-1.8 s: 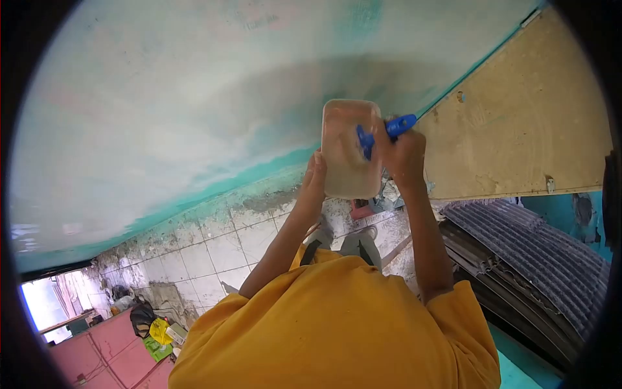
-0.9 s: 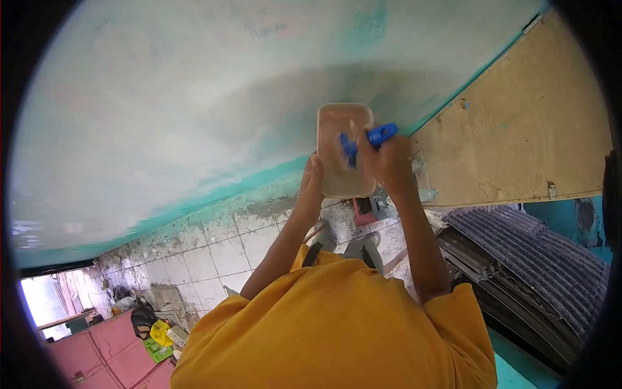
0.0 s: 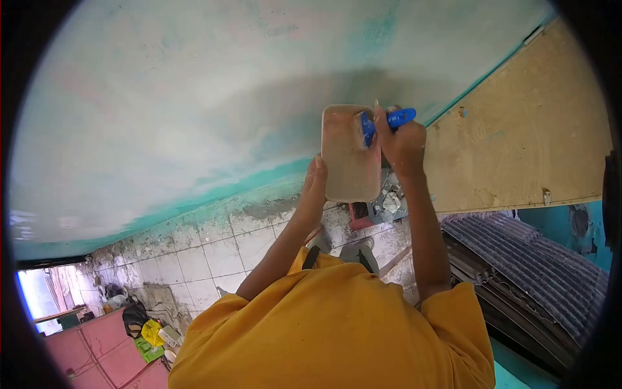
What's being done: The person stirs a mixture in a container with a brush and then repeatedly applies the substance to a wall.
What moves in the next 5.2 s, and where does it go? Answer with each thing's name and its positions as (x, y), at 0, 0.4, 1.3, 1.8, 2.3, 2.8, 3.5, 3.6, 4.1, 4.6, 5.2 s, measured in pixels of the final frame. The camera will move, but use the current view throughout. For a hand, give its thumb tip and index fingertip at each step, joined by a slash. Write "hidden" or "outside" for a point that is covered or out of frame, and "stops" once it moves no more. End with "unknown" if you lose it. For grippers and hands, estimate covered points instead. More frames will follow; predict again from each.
pink rectangular plastic container: (351, 154) (351, 152) (344, 155) (343, 153) (342, 152) (343, 156) (361, 176) (360, 181) (359, 199) (327, 193) (235, 177)
blue-handled paintbrush: (381, 124) (378, 119) (365, 133) (367, 150) (378, 141) (364, 155) (392, 157) (390, 177) (388, 197) (351, 171) (254, 162)
left hand: (316, 161)/(329, 154) (316, 157)/(329, 152) (311, 161)/(323, 156) (308, 158)/(322, 154) (307, 160)/(325, 155) (308, 162)/(321, 157) (327, 191)/(332, 180) (329, 198)/(335, 183) (329, 222)/(337, 202) (294, 220)/(308, 199) (204, 201)/(228, 183)
right hand: (376, 117)/(384, 126) (372, 107)/(377, 117) (361, 123)/(370, 140) (365, 132)/(372, 140) (368, 133)/(376, 141) (361, 145)/(366, 151) (394, 146)/(398, 158) (384, 164)/(392, 172) (384, 186)/(391, 188) (342, 165)/(352, 170) (236, 155)/(253, 159)

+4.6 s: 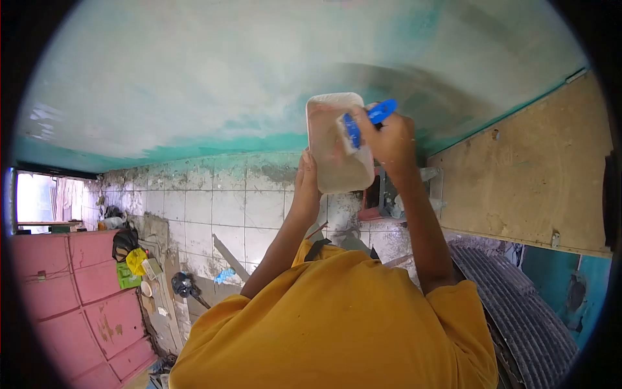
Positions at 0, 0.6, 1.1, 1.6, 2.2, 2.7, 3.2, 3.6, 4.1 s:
pink rectangular plastic container: (339, 143) (261, 107) (263, 98) (258, 99) (260, 104) (257, 102) (261, 104) stops
blue-handled paintbrush: (364, 123) (280, 91) (268, 74) (254, 90) (271, 77) (259, 86) (265, 107) (269, 104) (281, 94)
left hand: (300, 154)/(321, 148) (226, 118)/(253, 114) (227, 108)/(255, 105) (226, 108)/(251, 105) (224, 114)/(252, 110) (220, 112)/(250, 108) (226, 112)/(256, 112) stops
right hand: (358, 113)/(366, 123) (267, 81)/(280, 90) (261, 69)/(273, 79) (248, 81)/(262, 89) (260, 70)/(274, 82) (255, 79)/(267, 90) (261, 95)/(271, 102) (265, 93)/(276, 101) (272, 84)/(284, 93)

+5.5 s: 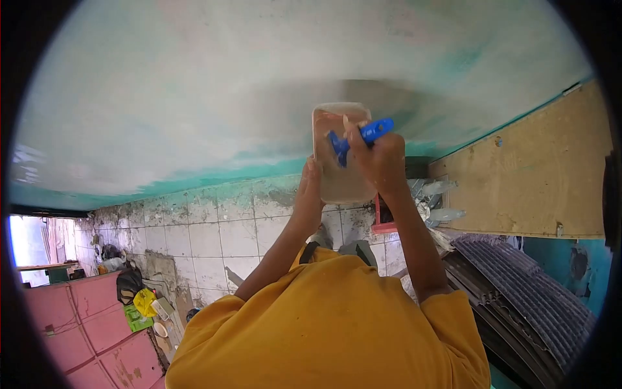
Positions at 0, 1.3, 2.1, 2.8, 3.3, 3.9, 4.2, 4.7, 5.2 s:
pink rectangular plastic container: (344, 153) (360, 161) (376, 165) (375, 148) (396, 133) (418, 133) (430, 132) (426, 133) (422, 137)
blue-handled paintbrush: (356, 139) (375, 153) (398, 178) (414, 145) (435, 134) (447, 142) (458, 123) (456, 140) (455, 144)
left hand: (308, 160)/(323, 153) (321, 165)/(337, 161) (340, 166)/(356, 162) (339, 153)/(353, 146) (365, 137)/(370, 135) (395, 137)/(397, 136) (409, 137)/(407, 135) (406, 140)/(402, 139) (402, 142)/(403, 140)
right hand: (352, 130)/(360, 141) (375, 143)/(380, 149) (400, 162)/(401, 167) (411, 129)/(416, 144) (433, 120)/(436, 133) (446, 130)/(449, 142) (462, 113)/(458, 121) (457, 127)/(456, 135) (453, 133)/(454, 142)

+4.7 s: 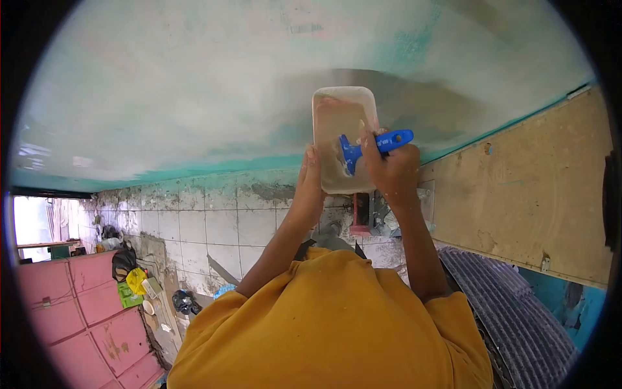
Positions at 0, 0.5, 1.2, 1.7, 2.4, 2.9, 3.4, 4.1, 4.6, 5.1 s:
pink rectangular plastic container: (345, 140) (335, 145) (296, 140) (266, 138) (261, 139) (268, 143) (265, 141) (261, 138) (261, 137) (270, 139)
blue-handled paintbrush: (367, 149) (368, 154) (305, 139) (277, 132) (281, 148) (262, 142) (271, 126) (271, 146) (265, 149) (263, 136)
left hand: (305, 150)/(322, 146) (297, 153)/(320, 148) (255, 145)/(284, 139) (228, 139)/(257, 139) stops
right hand: (367, 133)/(371, 142) (363, 141)/(369, 151) (300, 127)/(313, 136) (270, 122)/(282, 132) (276, 132)/(286, 139) (259, 129)/(269, 138) (263, 113)/(279, 126) (265, 124)/(278, 140) (261, 131)/(271, 140) (258, 122)/(266, 133)

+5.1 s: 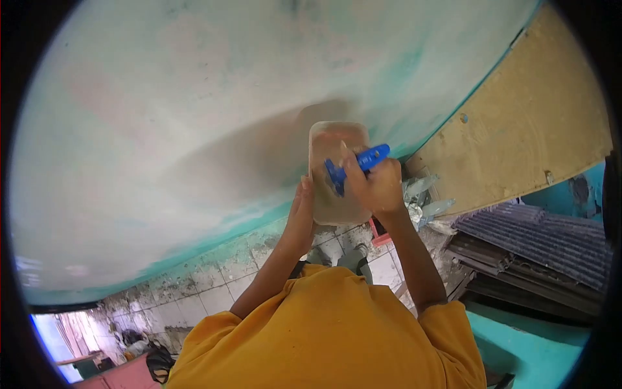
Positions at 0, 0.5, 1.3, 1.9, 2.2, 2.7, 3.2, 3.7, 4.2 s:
pink rectangular plastic container: (339, 173) (342, 172) (344, 168) (359, 170) (353, 166) (357, 174) (343, 177) (341, 174) (350, 181)
blue-handled paintbrush: (352, 167) (351, 151) (376, 168) (377, 162) (383, 171) (386, 149) (362, 180) (391, 161) (410, 145)
left hand: (302, 179)/(317, 176) (302, 177)/(320, 172) (311, 171)/(327, 171) (328, 172)/(340, 170) (322, 168)/(335, 167) (325, 176)/(335, 175) (315, 179)/(321, 179) (326, 182)/(319, 182) (339, 192)/(325, 189)
right hand: (346, 156)/(350, 165) (348, 137)/(354, 151) (370, 154)/(375, 165) (375, 151)/(377, 166) (381, 156)/(385, 167) (379, 141)/(388, 151) (355, 172)/(360, 178) (388, 148)/(389, 162) (409, 130)/(408, 141)

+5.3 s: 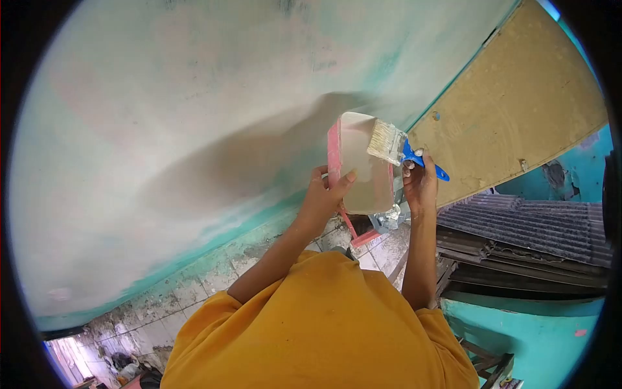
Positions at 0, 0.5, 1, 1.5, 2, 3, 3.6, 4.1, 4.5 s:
pink rectangular plastic container: (362, 163) (358, 167) (357, 165) (346, 163) (327, 164) (308, 179) (317, 175) (304, 182) (298, 180)
blue-handled paintbrush: (408, 153) (415, 142) (426, 119) (430, 55) (427, 56) (421, 69) (443, 46) (374, 133) (411, 72)
left hand: (352, 173)/(334, 171) (351, 182)/(330, 172) (348, 177)/(330, 173) (337, 173)/(320, 175) (313, 171)/(301, 175) (290, 184)/(286, 184) (301, 179)/(297, 180) (287, 186)/(284, 187) (279, 185)/(280, 186)
right hand: (426, 152)/(418, 151) (430, 140)/(421, 141) (440, 121)/(433, 120) (446, 62)/(437, 56) (440, 57)/(432, 57) (434, 74)/(427, 72) (455, 49)/(449, 49) (383, 128)/(378, 130) (423, 76)/(417, 76)

